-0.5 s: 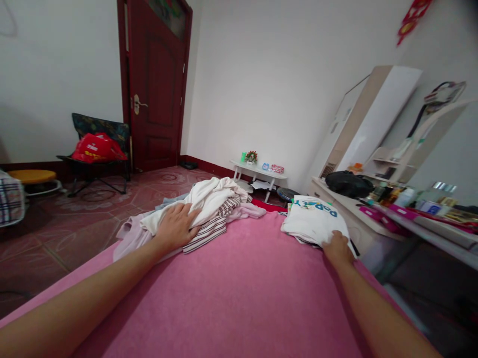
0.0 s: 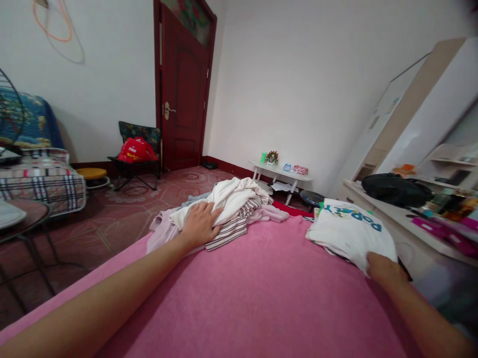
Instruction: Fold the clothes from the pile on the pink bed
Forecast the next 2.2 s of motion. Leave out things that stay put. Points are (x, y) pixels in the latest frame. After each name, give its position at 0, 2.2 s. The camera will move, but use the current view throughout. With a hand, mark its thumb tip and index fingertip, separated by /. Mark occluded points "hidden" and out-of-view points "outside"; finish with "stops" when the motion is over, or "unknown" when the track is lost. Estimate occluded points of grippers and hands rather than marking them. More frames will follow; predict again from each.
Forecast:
left hand: (221, 225)/(223, 210) (257, 194)/(252, 189)

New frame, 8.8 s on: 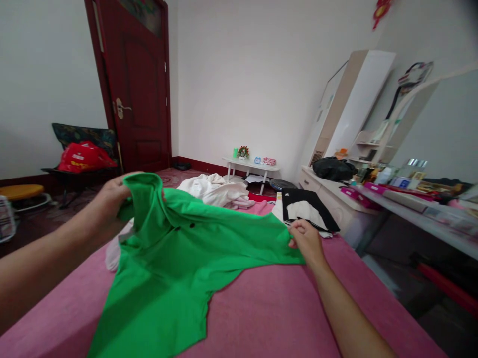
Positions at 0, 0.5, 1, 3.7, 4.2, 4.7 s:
green polo shirt: (183, 254) (206, 295) (205, 297) (188, 287) (188, 185) (189, 184)
left hand: (147, 177)/(150, 181) (149, 319)/(182, 309) unknown
right hand: (289, 227)/(291, 228) (276, 248)/(279, 253) (276, 258)/(264, 258) (272, 232)/(275, 231) (292, 213)/(299, 206) (304, 225)/(306, 220)

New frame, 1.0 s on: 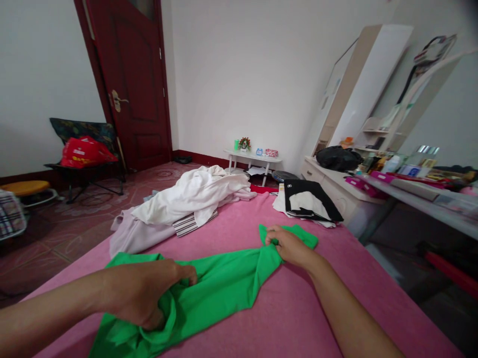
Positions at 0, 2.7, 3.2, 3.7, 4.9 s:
white T-shirt with blue lettering: (196, 194) (196, 194) (196, 194) (196, 194) (211, 213)
green polo shirt: (209, 285) (190, 277) (188, 178) (188, 176) (157, 233)
right hand: (278, 248)/(266, 248) (274, 222)/(277, 222) (295, 204)/(302, 197) (307, 215)/(309, 210) (277, 223)/(276, 224)

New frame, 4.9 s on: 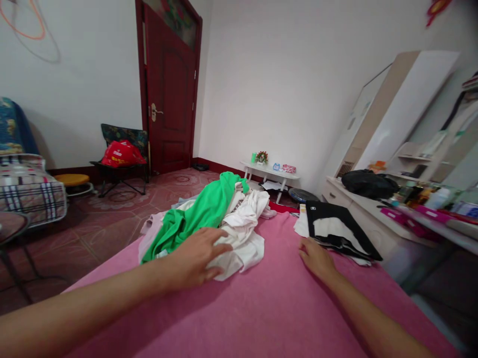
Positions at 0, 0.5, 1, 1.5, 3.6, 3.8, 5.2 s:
white T-shirt with blue lettering: (240, 234) (234, 204) (228, 199) (221, 197) stops
black shirt with white panel: (340, 230) (340, 230) (340, 230) (336, 229) (254, 300) (264, 320) (216, 289)
left hand: (221, 270)/(233, 249) (220, 174)/(222, 177) (202, 186)/(203, 173) (225, 225)/(219, 208) (197, 289)/(208, 288) outside (202, 221)/(189, 223)
right hand: (300, 250)/(300, 252) (300, 253)/(298, 250) (300, 253)/(298, 251) (363, 251)/(369, 249) (371, 304)/(365, 301) (328, 306)/(315, 294) (296, 274)/(297, 233)

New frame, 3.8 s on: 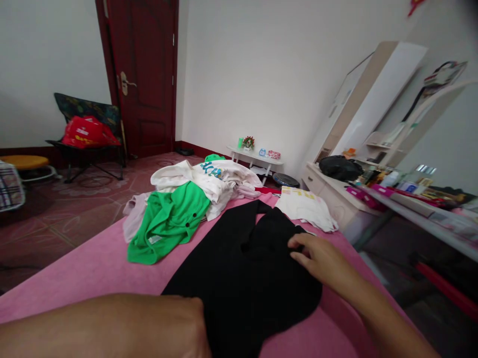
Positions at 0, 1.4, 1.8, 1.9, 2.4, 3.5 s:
black shirt with white panel: (246, 273) (207, 255) (230, 266) (230, 266) (182, 175) (170, 196)
left hand: outside (190, 195)/(176, 197) (171, 323)/(198, 248) unknown
right hand: (298, 258)/(289, 252) (275, 239)/(277, 207) (276, 252)/(267, 231) (275, 259)/(266, 247) (238, 163)/(250, 140) (224, 219)/(227, 209)

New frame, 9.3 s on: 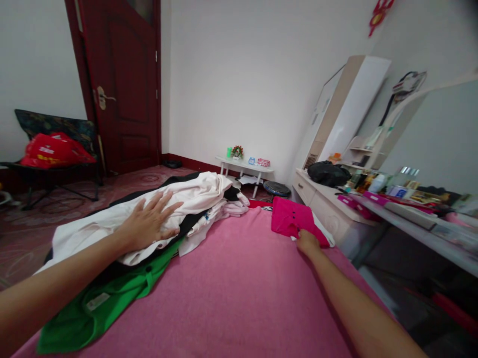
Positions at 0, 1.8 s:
right hand: (296, 239)/(292, 238) (274, 268)/(271, 264)

